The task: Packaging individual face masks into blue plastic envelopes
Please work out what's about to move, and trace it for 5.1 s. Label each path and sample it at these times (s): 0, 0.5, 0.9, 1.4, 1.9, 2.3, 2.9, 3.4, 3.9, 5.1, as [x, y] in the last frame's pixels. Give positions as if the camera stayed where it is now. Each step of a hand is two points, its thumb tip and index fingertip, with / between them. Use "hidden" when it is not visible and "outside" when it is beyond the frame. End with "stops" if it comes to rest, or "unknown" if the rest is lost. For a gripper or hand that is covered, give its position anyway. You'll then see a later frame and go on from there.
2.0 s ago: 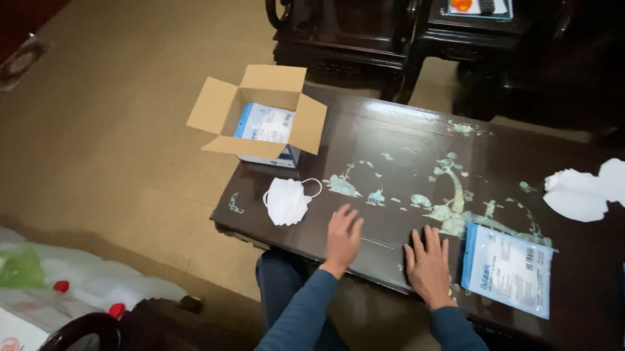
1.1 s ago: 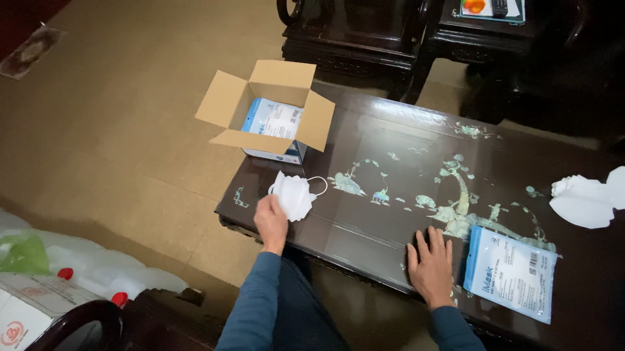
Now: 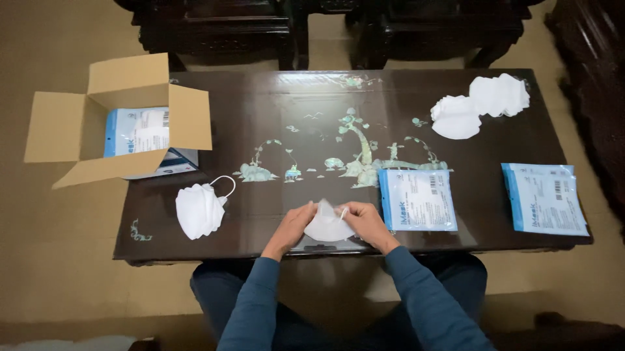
white folded face mask: [328, 224] [329, 224] [328, 227] [325, 216] [319, 215] [321, 217] [331, 217] [335, 219] [334, 219] hidden
blue plastic mask envelope: [418, 200] [418, 200] [418, 200] [418, 200] [417, 201] [419, 201] [372, 203] [365, 204] [358, 211] [342, 217]
left hand: [317, 205]/[327, 207] [318, 216]/[313, 212] [325, 223]/[319, 206] [326, 213]/[325, 210] [320, 210]/[321, 215] [323, 210]/[322, 218] [332, 212]/[333, 215] [338, 217]/[336, 218] [340, 204]/[347, 210] [329, 216]/[327, 215]
right hand: [339, 213]/[336, 214] [335, 214]/[340, 209] [332, 222]/[334, 206] [337, 215]/[336, 214] [389, 204]/[407, 193] [393, 208]/[400, 207] [355, 223]/[355, 220] [348, 220]/[352, 221] [338, 229]/[343, 231] [350, 211]/[353, 207]

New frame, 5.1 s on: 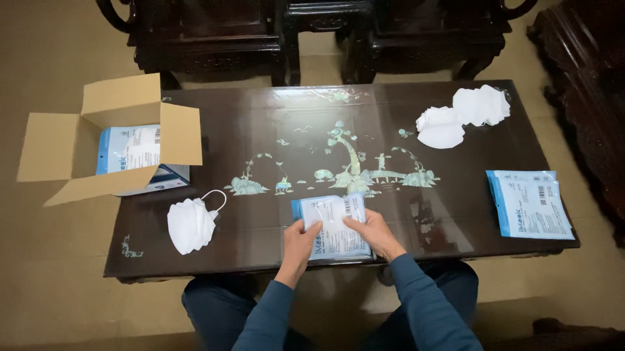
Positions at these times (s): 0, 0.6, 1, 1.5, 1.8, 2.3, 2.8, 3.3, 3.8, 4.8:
white folded face mask: [190, 225] [190, 225] [190, 225] [190, 225] [190, 225] [192, 219] [189, 216] [326, 246] [326, 234] [326, 239]
blue plastic mask envelope: [332, 227] [325, 222] [349, 215] [425, 205] stops
left hand: [320, 226]/[318, 225] [315, 228]/[305, 208] [294, 225]/[289, 207] [289, 227]/[281, 210] [288, 226]/[280, 208] [202, 222]/[182, 220] [183, 230]/[184, 224] [321, 243]/[323, 232] [319, 230]/[313, 219] [321, 235]/[314, 223]
right hand: [340, 221]/[343, 217] [319, 233]/[320, 215] [344, 226]/[346, 207] [408, 214]/[413, 196] [332, 227]/[335, 206] [329, 226]/[333, 205] [331, 221]/[336, 204] [339, 239]/[326, 224] [331, 219]/[333, 227] [329, 233]/[332, 223]

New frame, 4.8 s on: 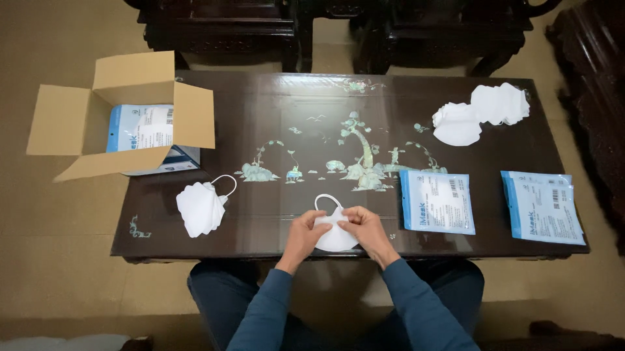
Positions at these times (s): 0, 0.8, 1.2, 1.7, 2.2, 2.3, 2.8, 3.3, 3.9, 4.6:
white folded face mask: [335, 231] [322, 220] [319, 221] [349, 226] [347, 230] [345, 230] [348, 225] hidden hidden hidden
blue plastic mask envelope: [437, 202] [437, 202] [438, 202] [389, 207] [376, 209] [374, 210] [374, 213] [349, 222] [346, 220] [335, 216]
left hand: [331, 227]/[325, 214] [321, 212]/[321, 211] [318, 214]/[319, 215] [347, 215]/[349, 215] [346, 223]/[341, 222] [345, 221]/[341, 221] [355, 212]/[361, 213] [350, 217]/[350, 217] [335, 219]/[332, 225] [332, 220]/[329, 200]
right hand: [338, 226]/[342, 215] [367, 210]/[372, 205] [408, 206]/[422, 202] [371, 225]/[375, 225] [360, 224]/[365, 225] [357, 225]/[361, 227] [354, 230]/[359, 234] [373, 219]/[390, 206] [355, 218]/[358, 211] [336, 221]/[337, 203]

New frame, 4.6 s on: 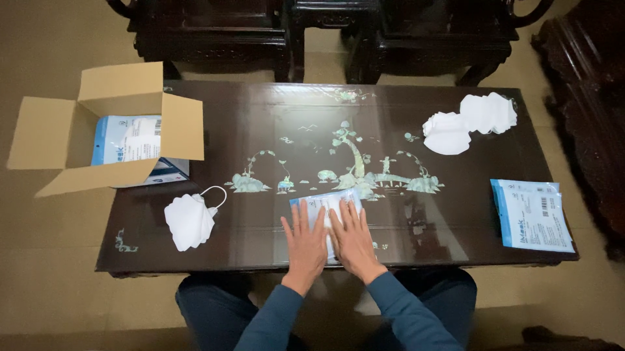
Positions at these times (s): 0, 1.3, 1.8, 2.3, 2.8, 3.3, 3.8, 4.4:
blue plastic mask envelope: [328, 226] [350, 215] [326, 233] [336, 224] [350, 218] [422, 206] stops
left hand: [325, 230]/[322, 210] [329, 221]/[314, 195] [303, 219]/[312, 215] [315, 223]/[297, 205] [285, 228]/[277, 209] [286, 223]/[279, 208] [222, 216]/[205, 209] [185, 225]/[180, 218]
right hand: [329, 231]/[330, 212] [350, 229]/[353, 233] [337, 256]/[337, 225] [352, 225]/[356, 214] [343, 226]/[347, 206] [411, 213]/[417, 196] [334, 228]/[337, 207] [333, 224]/[339, 206]

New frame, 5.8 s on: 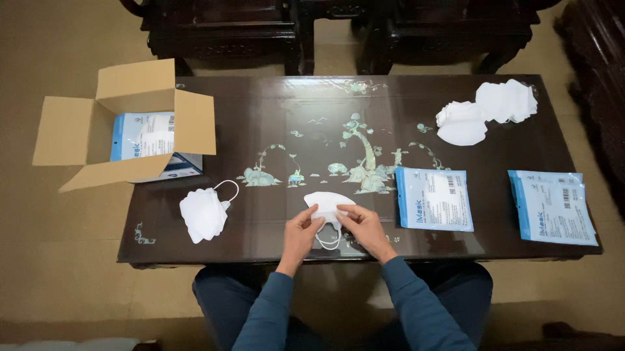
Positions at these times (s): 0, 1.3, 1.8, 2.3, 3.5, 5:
white folded face mask: [329, 209] [341, 214] [314, 227] [346, 228] [353, 233] hidden
blue plastic mask envelope: [435, 199] [435, 199] [435, 199] [413, 203] [381, 209] [351, 222]
left hand: [323, 220]/[317, 205] [341, 240]/[336, 230] [314, 217]/[315, 219] [345, 219]/[347, 220] [355, 223]/[353, 224] [347, 222]/[340, 224]
right hand: [338, 218]/[338, 206] [343, 216]/[338, 221] [398, 201]/[410, 193] [386, 219]/[389, 219] [366, 227]/[370, 230] [371, 221]/[371, 216]

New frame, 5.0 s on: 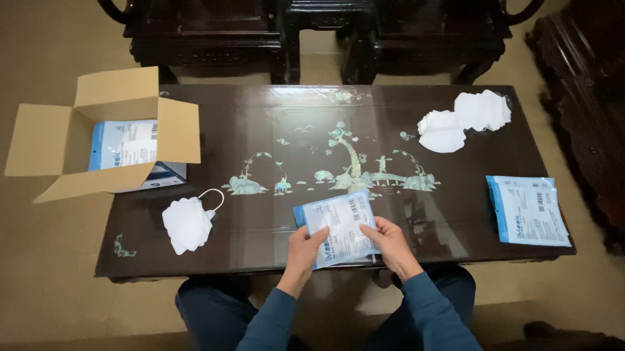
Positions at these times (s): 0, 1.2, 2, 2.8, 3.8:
blue plastic mask envelope: [337, 228] [315, 226] [339, 213] [365, 208] [426, 203]
left hand: [333, 228]/[326, 231] [320, 230]/[301, 208] [325, 226]/[310, 204] [287, 224]/[276, 206] [275, 219]/[266, 205]
right hand: [357, 227]/[357, 222] [332, 240]/[328, 219] [340, 229]/[341, 227] [354, 217]/[356, 198] [328, 226]/[334, 201]

